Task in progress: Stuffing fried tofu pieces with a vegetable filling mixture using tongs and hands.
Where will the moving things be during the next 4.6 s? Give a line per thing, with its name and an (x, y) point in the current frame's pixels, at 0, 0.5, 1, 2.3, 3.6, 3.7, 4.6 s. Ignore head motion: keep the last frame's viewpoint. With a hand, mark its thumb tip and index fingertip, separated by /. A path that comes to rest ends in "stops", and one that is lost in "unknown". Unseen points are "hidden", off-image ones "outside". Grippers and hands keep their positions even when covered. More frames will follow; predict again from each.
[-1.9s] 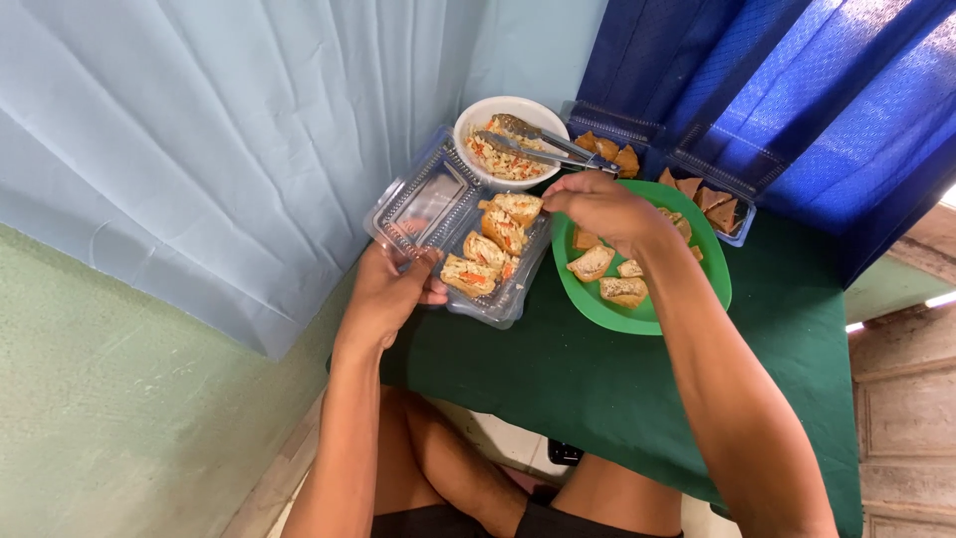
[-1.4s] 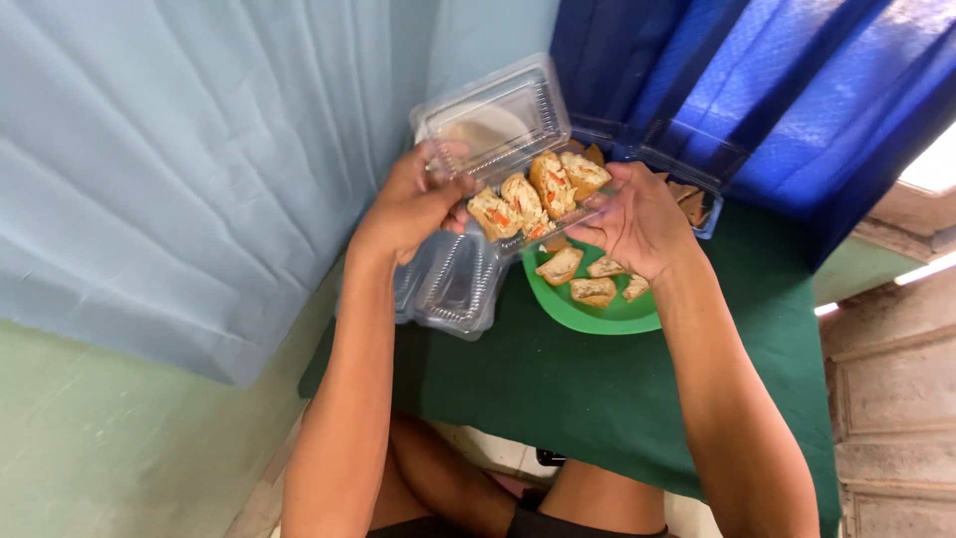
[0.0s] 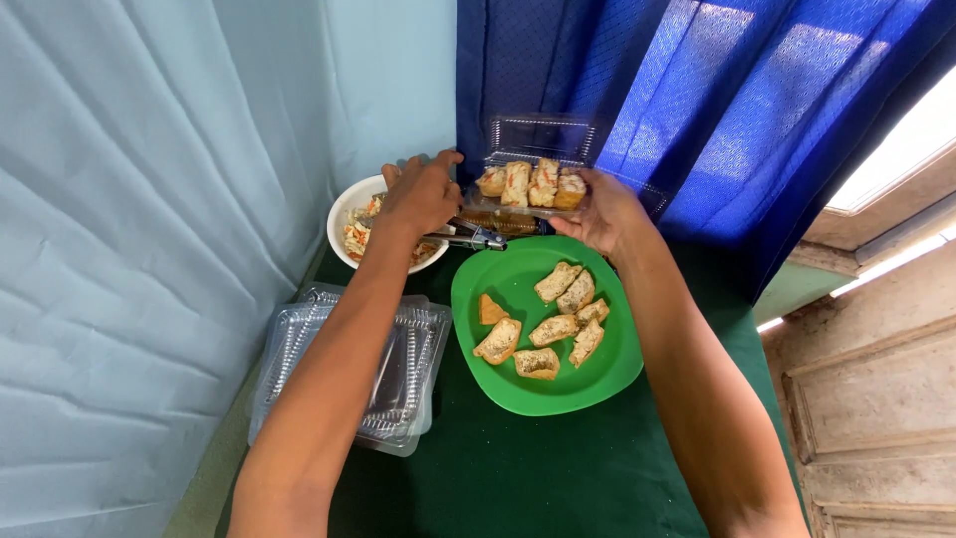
clear clamshell box with four stuffed tofu pieces: (532, 170) (516, 184) (507, 193) stops
white bowl of vegetable filling: (382, 224) (382, 224) (382, 224) (382, 224) (382, 224) (382, 224) (379, 248)
left hand: (451, 182)/(460, 159) (452, 166)/(449, 147) (451, 144)/(453, 151) (446, 160)/(434, 161) (442, 210)/(442, 208) (431, 212)/(439, 200) (421, 196)/(425, 200)
right hand: (585, 165)/(563, 181) (569, 174)/(561, 190) (560, 196)/(560, 198) (574, 200)/(569, 204) (566, 227)/(564, 225) (567, 226)/(563, 225) (564, 217)/(564, 208)

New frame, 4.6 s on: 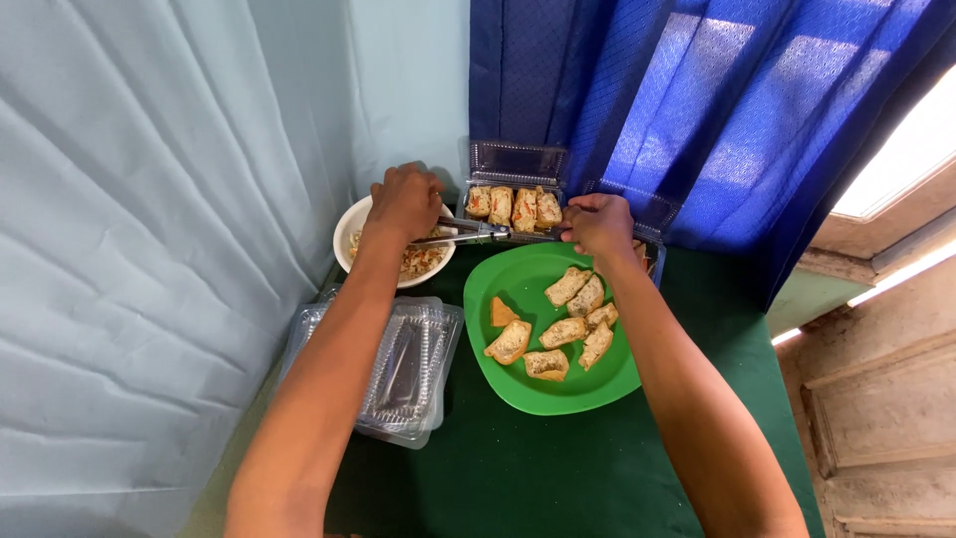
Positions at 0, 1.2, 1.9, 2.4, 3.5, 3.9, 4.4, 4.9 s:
left hand: (434, 192)/(438, 197) (543, 299)/(564, 256) (551, 301)/(559, 303) (544, 302)/(551, 287) (544, 309)/(549, 298) (533, 304)/(542, 293) (534, 310)/(547, 296) (524, 300)/(528, 272)
right hand: (571, 213)/(571, 205) (585, 292)/(578, 285) (610, 291)/(602, 285) (601, 298)/(590, 283) (588, 295)/(581, 288) (601, 294)/(584, 320) (585, 301)/(578, 290) (561, 311)/(565, 291)

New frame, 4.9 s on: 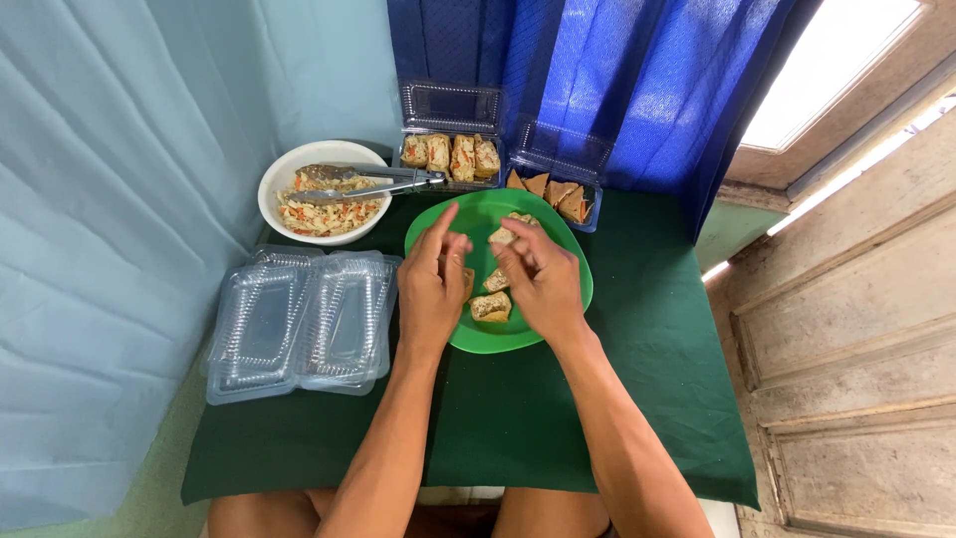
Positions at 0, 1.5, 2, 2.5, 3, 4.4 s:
right hand: (498, 248)/(499, 226) (509, 242)/(498, 236) (516, 254)/(512, 212) (502, 242)/(492, 279) (500, 248)/(498, 237) (530, 268)/(513, 271)

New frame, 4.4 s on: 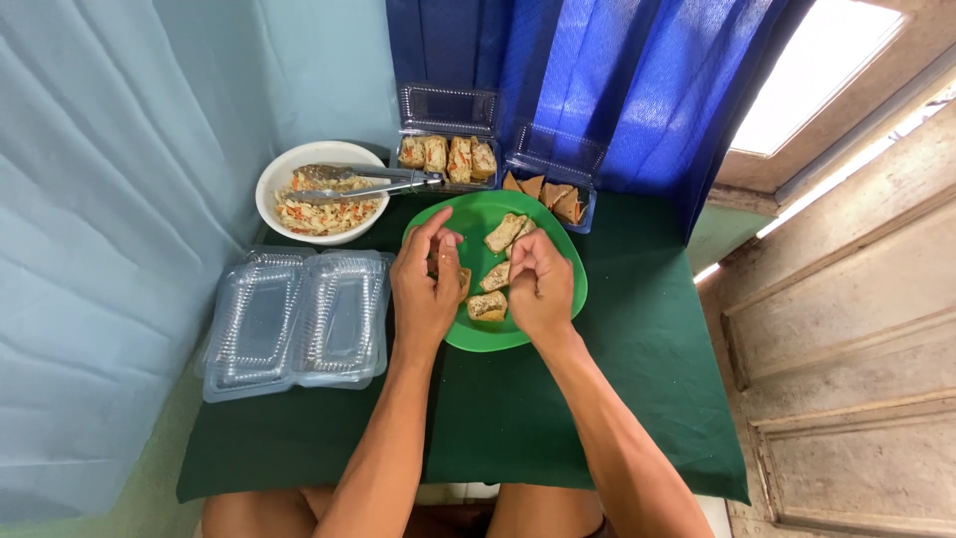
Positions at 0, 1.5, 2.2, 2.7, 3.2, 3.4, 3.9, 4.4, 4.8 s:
slit fried tofu piece: (465, 281) (465, 281) (465, 281) (465, 281) (465, 281) (465, 281) (457, 241) (438, 242) (431, 238)
left hand: (445, 237)/(451, 208) (425, 228)/(443, 232) (307, 329)/(282, 295) (307, 310)/(292, 287) (362, 328)/(339, 295) (364, 317)/(345, 283) (447, 293)/(418, 220) (431, 259)/(423, 229) (433, 254)/(412, 242)
right hand: (528, 266)/(511, 268) (483, 244)/(469, 228) (364, 310)/(367, 282) (368, 304)/(370, 289) (452, 261)/(457, 251) (456, 281)/(465, 268) (464, 240)/(468, 222) (458, 233)/(451, 221) (455, 238)/(444, 233)

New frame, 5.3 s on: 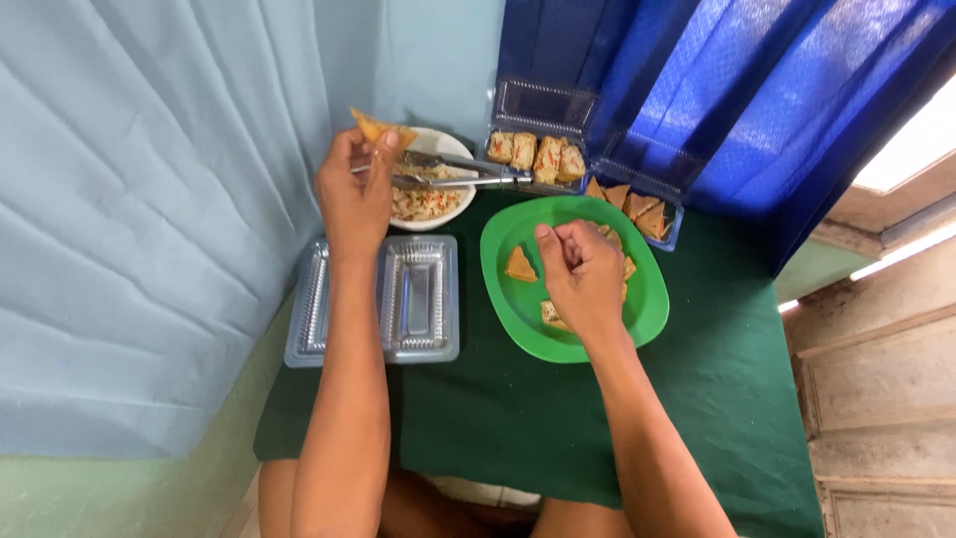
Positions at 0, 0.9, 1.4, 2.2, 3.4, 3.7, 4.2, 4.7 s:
slit fried tofu piece: (382, 131) (356, 145) (353, 146) (357, 149) (366, 153) stops
metal tongs: (456, 170) (471, 128) (436, 160) (443, 161) (490, 106) (473, 114) (491, 98) (478, 98)
left hand: (394, 133)/(380, 139) (370, 142)/(360, 151) (366, 142)/(357, 153) (363, 144)/(358, 168) (387, 162)/(347, 151) (384, 159)/(347, 146) (392, 171)/(357, 154) (385, 168)/(352, 142)
right hand: (539, 231)/(545, 254) (465, 104)/(492, 105) (421, 140)/(439, 143) (433, 145)/(451, 137) (476, 90)/(491, 75) (461, 104)/(478, 87) (491, 75)/(505, 70) (489, 70)/(502, 61)

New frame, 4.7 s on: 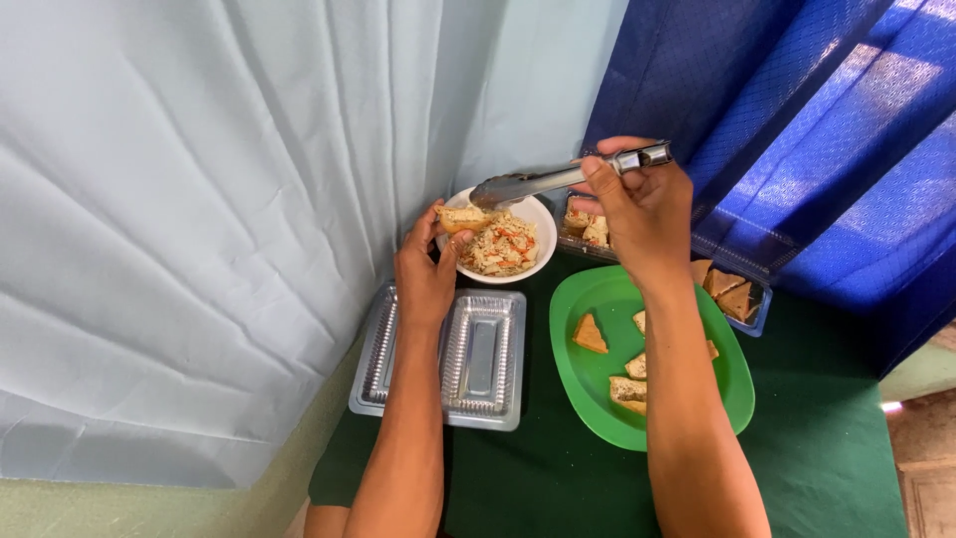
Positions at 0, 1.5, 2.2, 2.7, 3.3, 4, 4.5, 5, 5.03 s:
slit fried tofu piece: (463, 218) (457, 217) (469, 222) (475, 230) (466, 221) (469, 222) (473, 225) (481, 232) (481, 232)
metal tongs: (568, 175) (562, 195) (601, 180) (578, 187) (582, 204) (587, 203) (596, 195) (585, 187) (585, 187)
left hand: (472, 233)/(443, 205) (467, 226)/(438, 202) (480, 237)/(454, 210) (489, 246)/(466, 215) (476, 233)/(450, 211) (480, 237)/(452, 212) (483, 242)/(459, 215) (489, 249)/(469, 223) (489, 249)/(469, 222)
right hand: (594, 160)/(604, 150) (558, 190)/(576, 178) (624, 163)/(632, 158) (600, 172)/(609, 164) (580, 199)/(598, 180) (586, 200)/(595, 181) (601, 192)/(611, 172) (602, 181)/(613, 161) (601, 181)/(611, 162)

